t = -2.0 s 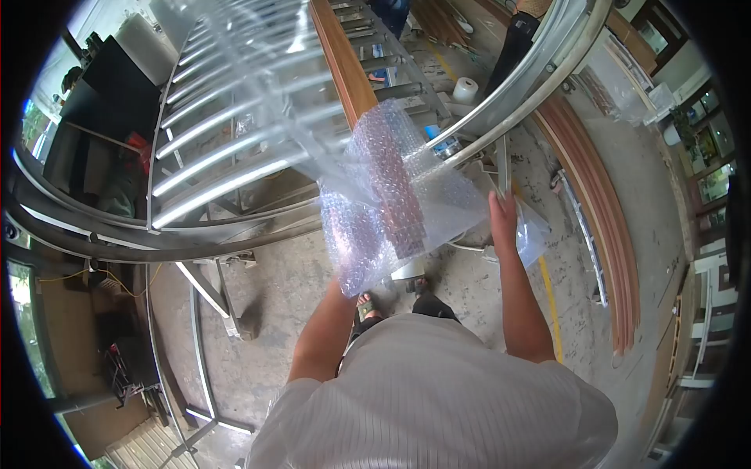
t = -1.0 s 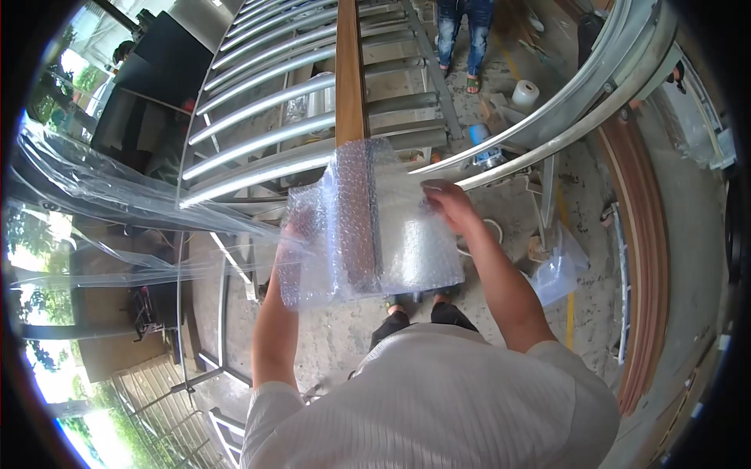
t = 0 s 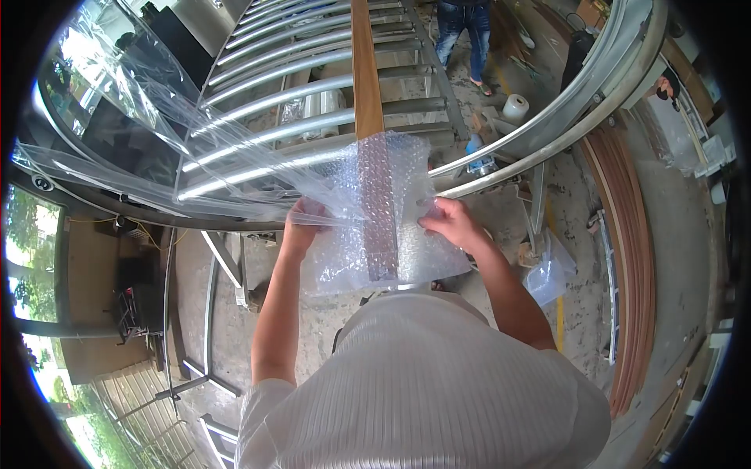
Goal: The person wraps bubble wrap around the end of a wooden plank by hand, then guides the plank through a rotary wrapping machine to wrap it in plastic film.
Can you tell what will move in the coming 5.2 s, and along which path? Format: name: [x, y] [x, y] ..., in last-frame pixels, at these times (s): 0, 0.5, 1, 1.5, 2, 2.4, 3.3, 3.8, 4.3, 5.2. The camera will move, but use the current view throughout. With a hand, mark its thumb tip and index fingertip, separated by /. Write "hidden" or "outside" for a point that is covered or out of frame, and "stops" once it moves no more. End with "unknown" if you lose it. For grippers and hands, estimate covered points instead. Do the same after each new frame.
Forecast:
bubble wrap sheet: [375, 211] [377, 213] [389, 207] [392, 206] [396, 206] [395, 203] [376, 213] [372, 214] [382, 208] [379, 210]
long wooden plank bundle: [366, 70] [366, 70] [366, 70] [366, 70] [366, 70] [366, 70] [366, 70] [351, 68] [354, 70] [362, 77]
left hand: [322, 206]/[322, 207] [322, 207]/[313, 204] [335, 192]/[330, 187] [349, 191]/[349, 191] [347, 186]/[371, 186] [355, 220]/[374, 214] [340, 205]/[336, 213] [338, 207]/[342, 218] [377, 212]/[390, 213] [375, 216]/[389, 215]
right hand: [422, 222]/[420, 211] [428, 213]/[435, 214] [434, 209]/[422, 198] [434, 201]/[420, 191] [433, 203]/[419, 190] [432, 210]/[416, 196] [402, 226]/[403, 219] [370, 236]/[390, 212] [363, 243]/[381, 208] [402, 215]/[386, 223]

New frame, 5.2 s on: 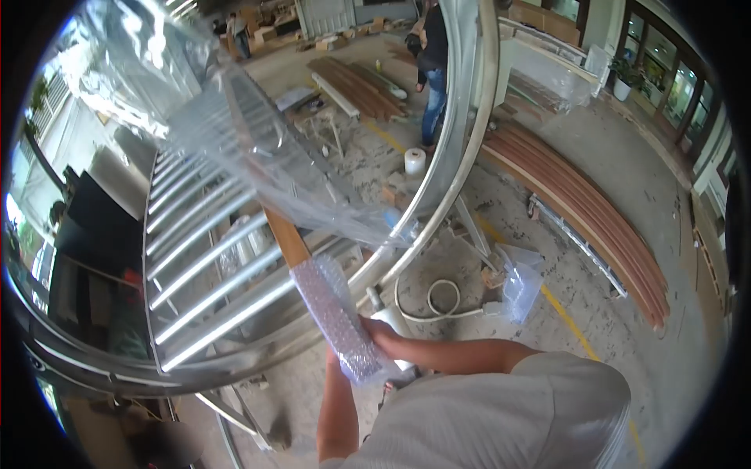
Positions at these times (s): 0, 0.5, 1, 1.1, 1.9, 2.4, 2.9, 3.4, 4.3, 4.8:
bubble wrap sheet: [338, 319] [338, 317] [322, 311] [325, 311] [345, 341] [339, 324] [339, 326] [342, 327] [338, 326] [344, 324]
long wooden plank bundle: [272, 213] [263, 198] [246, 189] [245, 190] [252, 203] [258, 206] [260, 207] [259, 205] [271, 231] [273, 224]
clear stretch film length: [252, 147] [252, 147] [252, 147] [252, 147] [164, 68] [363, 133] [361, 149] [334, 157] [332, 202] [414, 199]
left hand: [338, 326]/[349, 319] [309, 340]/[338, 323] [278, 314]/[307, 287] [277, 311]/[306, 284] [274, 306]/[303, 285] [309, 327]/[338, 311] stops
right hand: [358, 315]/[349, 327] [358, 326]/[356, 323] [367, 310]/[362, 299] [391, 302]/[399, 255] [263, 351]/[243, 327] [368, 278]/[356, 263] [370, 288]/[366, 281] [377, 302]/[373, 298] [380, 326]/[366, 318] [392, 338]/[388, 334]

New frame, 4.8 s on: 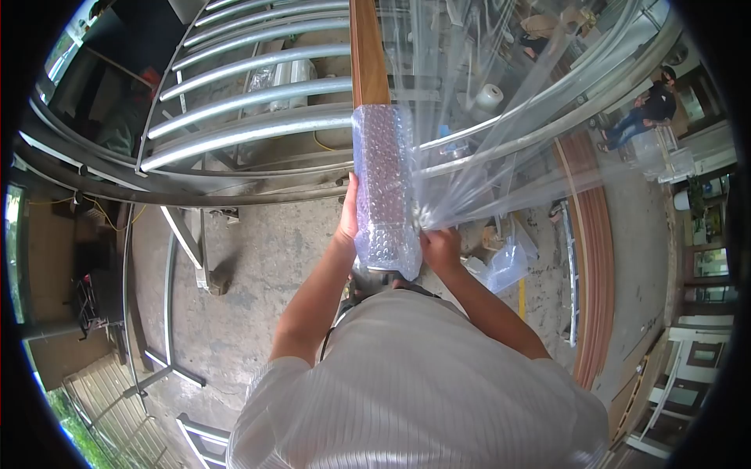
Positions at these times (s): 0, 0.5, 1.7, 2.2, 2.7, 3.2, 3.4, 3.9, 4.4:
bubble wrap sheet: [386, 191] [386, 191] [384, 189] [385, 189] [378, 182] stops
long wooden plank bundle: [368, 53] [359, 51] [353, 53] [357, 44] [356, 50] [350, 51] [357, 44] [360, 54] [358, 61]
clear stretch film length: [499, 123] [496, 112] [499, 106] [517, 106] [510, 120] [516, 108] [513, 106] stops
left hand: [349, 173]/[388, 174] [349, 172]/[382, 174] [350, 195]/[352, 201] [351, 194]/[354, 194] [350, 195]/[352, 201] [350, 198]/[354, 201] [348, 196]/[352, 196] stops
right hand: [422, 233]/[422, 227] [418, 206]/[400, 206] [424, 179]/[390, 185] [402, 107]/[383, 123] [347, 75]/[362, 70] [349, 84]/[362, 76] [356, 78]/[380, 62] [356, 73]/[365, 69] [344, 70]/[376, 60]

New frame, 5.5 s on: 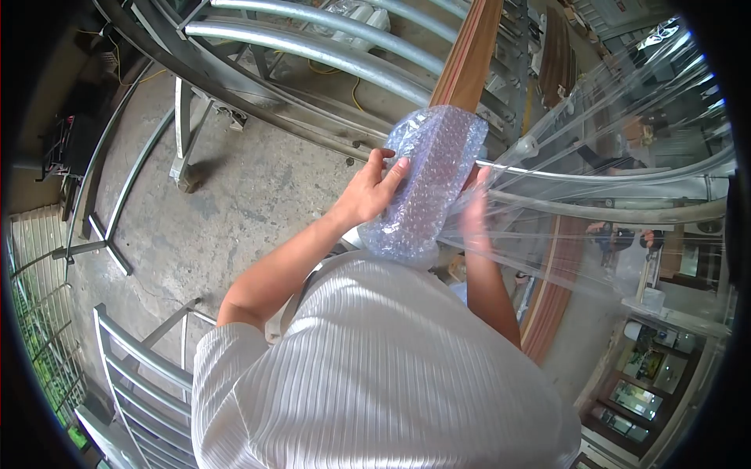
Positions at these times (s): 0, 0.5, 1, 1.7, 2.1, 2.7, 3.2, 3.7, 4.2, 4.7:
bubble wrap sheet: [425, 182] [429, 187] [421, 191] [413, 174] [417, 164] [433, 177] [415, 181] [411, 191] [410, 193] [419, 193]
long wooden plank bundle: [469, 56] [477, 50] [515, 79] [467, 103] [458, 107] [466, 137] [478, 122] [483, 110] [432, 155] [476, 76]
clear stretch film length: [587, 176] [576, 166] [466, 135] hidden hidden hidden hidden [360, 86] [517, 215] [555, 188]
stretch film roll: [362, 229] [362, 229] [362, 229] [362, 229] [368, 219] [367, 219] [381, 219] [386, 214] [370, 244] [370, 246]
left hand: [404, 161]/[391, 155] [448, 203]/[398, 156] [432, 192]/[414, 179] [366, 219]/[350, 207] [362, 216]/[354, 220] [353, 226]/[346, 227] [359, 216]/[347, 220] [345, 199]/[348, 186] [312, 222]/[305, 218] [278, 197]/[276, 190]
right hand: [488, 169]/[456, 156] [444, 188]/[431, 172] [417, 203]/[397, 176] [426, 215]/[397, 183] [427, 217]/[403, 183] [443, 214]/[425, 182] [423, 206]/[403, 182] [425, 197]/[404, 187] [420, 191]/[395, 179] [436, 192]/[399, 179]

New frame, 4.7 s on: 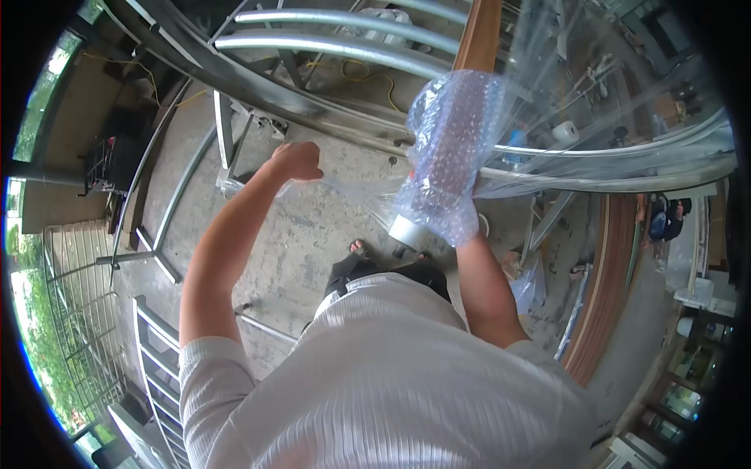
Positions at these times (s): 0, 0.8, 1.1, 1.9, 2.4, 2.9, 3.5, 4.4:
long wooden plank bundle: [481, 33] [507, 20] [512, 20] [515, 26] [510, 25] [499, 22] [524, 22] [513, 25]
clear stretch film length: [575, 106] outside outside [398, 4] [393, 5] [401, 54] [494, 68] [498, 74]
stretch film roll: [413, 227] [425, 214] stops
left hand: [314, 174]/[312, 169] [447, 95]/[445, 83] [469, 83]/[472, 65] [524, 205]/[535, 182] [519, 231]/[523, 215] [507, 207]/[506, 191] [518, 222]/[498, 184] [490, 230]/[475, 226]
right hand: [468, 153]/[429, 141] [444, 171]/[428, 159] [449, 164]/[427, 158] [462, 159]/[438, 152] [453, 164]/[434, 157] [444, 169]/[440, 167] [472, 171]/[459, 171] [466, 181]/[446, 170]

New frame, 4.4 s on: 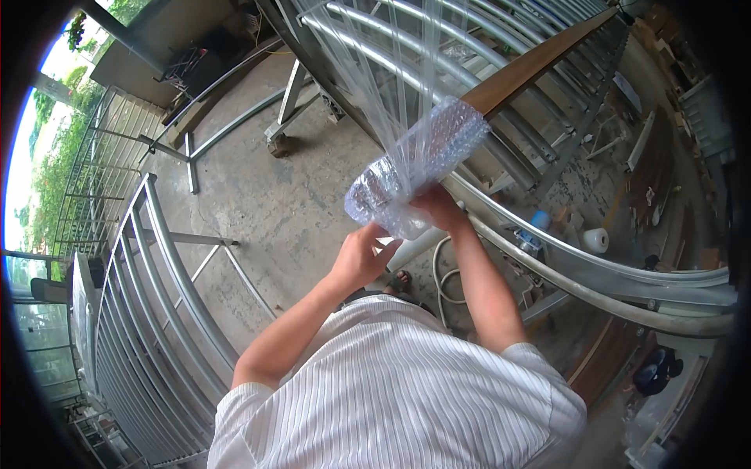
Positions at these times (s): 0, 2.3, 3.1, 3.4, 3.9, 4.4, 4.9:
bubble wrap sheet: [415, 164] [401, 192] [429, 166] [433, 180] [436, 176] [442, 166] [439, 165]
long wooden plank bundle: [519, 73] [513, 136] [567, 89] [566, 102] [566, 111] [552, 106] [553, 107]
clear stretch film length: [387, 82] hidden [403, 43] stops
left hand: [399, 247]/[388, 237] [388, 250]/[336, 196] [414, 220]/[370, 181] [404, 233]/[389, 175] [414, 240]/[410, 180] [417, 219]/[398, 169] [417, 222]/[396, 169]
right hand: [410, 201]/[402, 186] [400, 203]/[382, 189] [419, 203]/[397, 205] [431, 216]/[424, 220] [425, 222]/[435, 216] [445, 210]/[441, 187] [432, 200]/[428, 196]

